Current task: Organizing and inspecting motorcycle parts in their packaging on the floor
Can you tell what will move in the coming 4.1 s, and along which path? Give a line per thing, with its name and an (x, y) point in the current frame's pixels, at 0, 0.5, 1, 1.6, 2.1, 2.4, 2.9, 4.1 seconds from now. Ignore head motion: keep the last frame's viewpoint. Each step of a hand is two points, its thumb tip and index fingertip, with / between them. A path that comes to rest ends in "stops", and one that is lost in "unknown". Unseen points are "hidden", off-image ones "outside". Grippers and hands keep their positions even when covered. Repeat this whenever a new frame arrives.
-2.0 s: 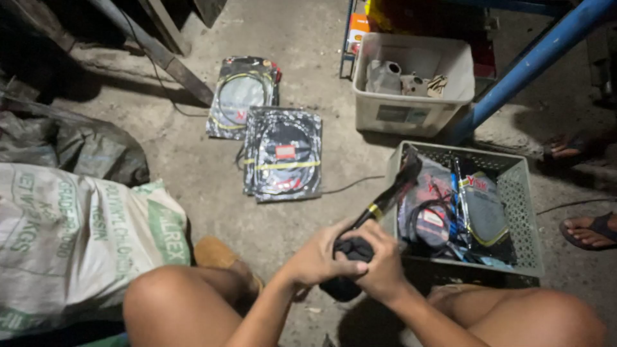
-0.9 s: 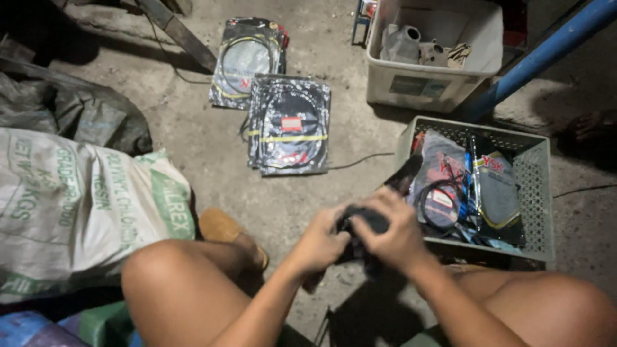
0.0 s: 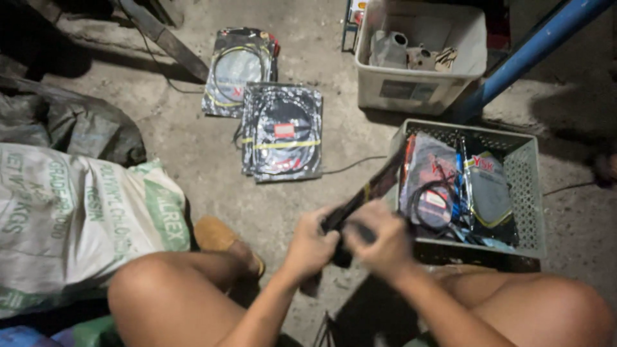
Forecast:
black plastic cable packet with yellow stripe: (355, 204) (338, 222) (351, 211) (352, 227) (349, 227) (340, 230) (335, 236) (340, 250)
dark gray cloth rag: (355, 237) (350, 234) (347, 238) (417, 214) (397, 241) (376, 249) (359, 225) (368, 238)
left hand: (335, 238)/(345, 214) (335, 242)/(348, 212) (335, 241)/(343, 203) (320, 248)/(334, 210) (338, 241)/(340, 245) (341, 245)/(342, 240) (338, 246)/(346, 217) (348, 253)/(354, 231)
right hand: (345, 230)/(348, 222) (348, 208)/(353, 204) (336, 234)/(339, 225) (407, 193)/(422, 164) (397, 205)/(398, 202) (367, 224)/(372, 207) (347, 220)/(347, 211) (369, 201)/(373, 198)

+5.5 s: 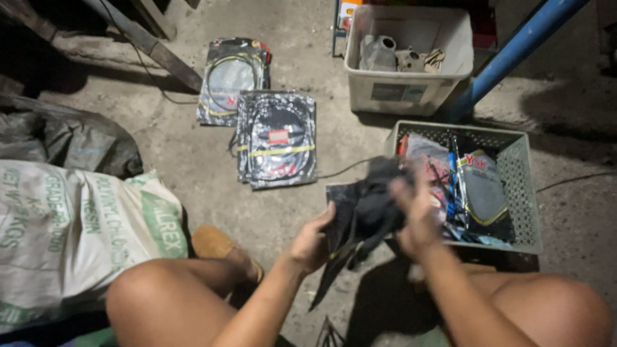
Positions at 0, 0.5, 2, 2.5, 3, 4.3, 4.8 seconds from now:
black plastic cable packet with yellow stripe: (345, 231) (340, 237) (342, 236) (341, 224) (344, 222) (340, 256) (336, 241)
dark gray cloth rag: (380, 204) (348, 233) (359, 226) (380, 217) (399, 239) (366, 227) (350, 229)
left hand: (333, 201)/(353, 202) (329, 220)/(337, 213) (330, 206)/(339, 213) (330, 195)/(339, 207) (293, 189)/(319, 195) (353, 244)/(359, 226) (343, 243)/(350, 223)
right hand: (398, 180)/(414, 160) (328, 233)/(337, 211) (352, 218)/(351, 205) (386, 189)/(383, 181) (393, 189)/(393, 196) (368, 200)/(363, 195) (346, 221)/(343, 214)

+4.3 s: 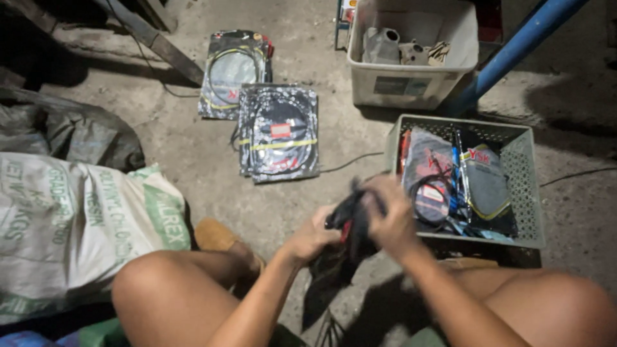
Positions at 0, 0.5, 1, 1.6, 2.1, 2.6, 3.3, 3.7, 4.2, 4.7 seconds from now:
black plastic cable packet with yellow stripe: (337, 251) (334, 236) (335, 241) (335, 257) (337, 240) (335, 262) (329, 241) (341, 246) (335, 238) (330, 235)
dark gray cloth rag: (364, 222) (348, 224) (351, 225) (342, 245) (386, 235) (381, 253) (348, 229) (363, 230) (359, 216) (352, 219)
left hand: (351, 238)/(357, 221) (340, 237)/(348, 218) (337, 235)/(341, 204) (350, 257)/(355, 246) (333, 239)/(342, 207) (350, 215)/(347, 216) (325, 206)/(343, 198) (332, 213)/(354, 211) (317, 196)/(333, 178) (327, 197)/(342, 177)
right hand: (366, 195)/(361, 190) (345, 216)/(341, 209) (346, 226)/(340, 215) (336, 240)/(331, 233) (377, 198)/(378, 193) (357, 232)/(373, 238) (348, 225)/(345, 208) (363, 208)/(368, 199) (357, 204)/(354, 196) (354, 205)/(352, 198)

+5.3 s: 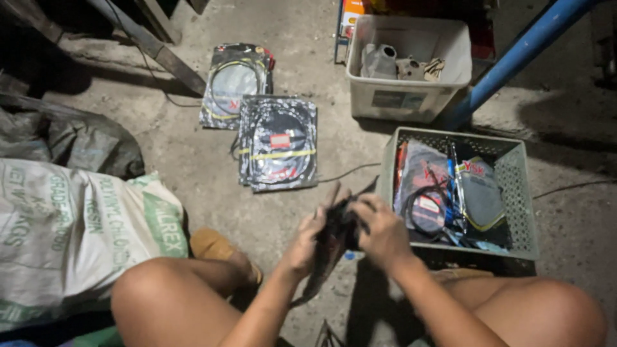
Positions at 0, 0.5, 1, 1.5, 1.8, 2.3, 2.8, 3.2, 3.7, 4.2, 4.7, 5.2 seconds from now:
black plastic cable packet with yellow stripe: (331, 243) (333, 239) (329, 245) (328, 243) (332, 236) (335, 239) (343, 232) (328, 246) (330, 239) (333, 233) (332, 228) (332, 225)
dark gray cloth rag: (352, 224) (362, 218) (352, 227) (409, 246) (405, 231) (404, 236) (407, 233) (390, 223) (354, 240) (346, 249) (364, 222) (354, 244)
left hand: (326, 202)/(344, 187) (334, 188)/(352, 177) (319, 205)/(338, 186) (287, 197)/(303, 178) (262, 188)/(299, 169) (297, 248)/(299, 227) (313, 240)/(308, 226) (325, 248)/(317, 236) (329, 252)/(322, 244) (324, 243)/(325, 241) (326, 238)/(323, 229) (326, 239)/(323, 227)
right hand: (357, 221)/(350, 208) (353, 210)/(352, 201) (353, 206)/(350, 202) (387, 205)/(403, 187) (400, 194)/(405, 193) (396, 203)/(400, 205) (393, 199)/(399, 202) (383, 206)/(387, 194) (360, 212)/(361, 212) (334, 239)/(338, 236) (365, 207)/(366, 209) (364, 206)/(361, 202)

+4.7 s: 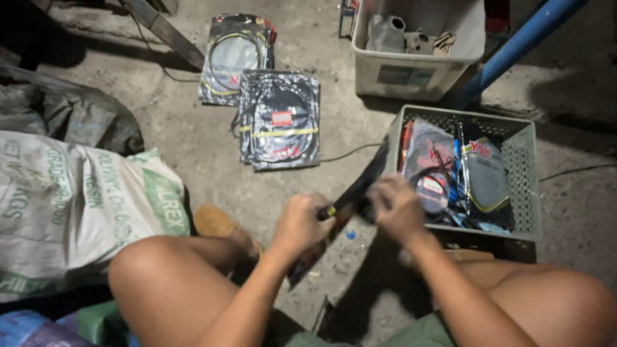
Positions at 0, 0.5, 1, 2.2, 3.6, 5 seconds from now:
black plastic cable packet with yellow stripe: (337, 212) (338, 209) (345, 212) (338, 223) (338, 236) (345, 214)
dark gray cloth rag: (370, 206) (360, 228) (416, 214) (365, 227) (363, 223) (372, 208)
left hand: (331, 221)/(328, 212) (331, 223)/(329, 210) (321, 220)/(319, 204) (333, 229)/(336, 221) (339, 228)/(352, 207) (341, 215)/(340, 192)
right hand: (372, 192)/(373, 194) (371, 190)/(369, 186) (411, 172)/(414, 167) (362, 204)/(364, 189) (362, 193)/(365, 190) (376, 180)/(375, 175)

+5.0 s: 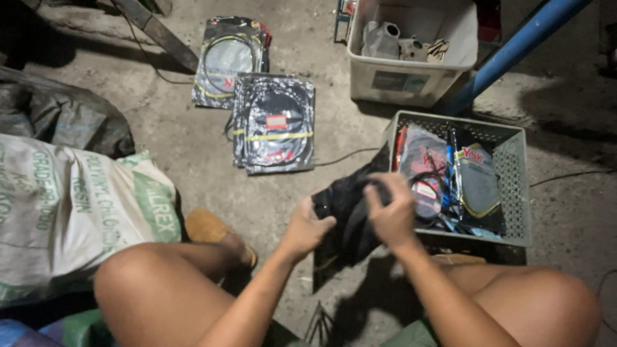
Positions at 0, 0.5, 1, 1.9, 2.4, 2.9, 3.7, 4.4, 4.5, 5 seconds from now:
black plastic cable packet with yellow stripe: (339, 220) (341, 225) (343, 222) (351, 224) (358, 214) (360, 206) (345, 228) (348, 214) (346, 218) (341, 220)
dark gray cloth rag: (366, 214) (355, 225) (364, 219) (382, 209) (408, 221) (404, 221) (365, 223) (362, 235) (363, 230) (357, 235)
left hand: (336, 221)/(335, 198) (333, 196)/(341, 213) (339, 200)/(343, 227) (332, 198)/(337, 216) (326, 185)/(332, 191) (337, 225)/(339, 204) (343, 238)/(357, 220) (336, 242)/(355, 212) (335, 241)/(353, 214) (333, 234)/(341, 206)
right hand: (369, 187)/(368, 181) (352, 203)/(351, 196) (366, 186)/(366, 184) (385, 176)/(389, 173) (400, 178)/(405, 181) (414, 167)/(417, 159) (371, 197)/(371, 192) (367, 200)/(369, 198) (358, 209)/(360, 205) (353, 210)/(351, 201)

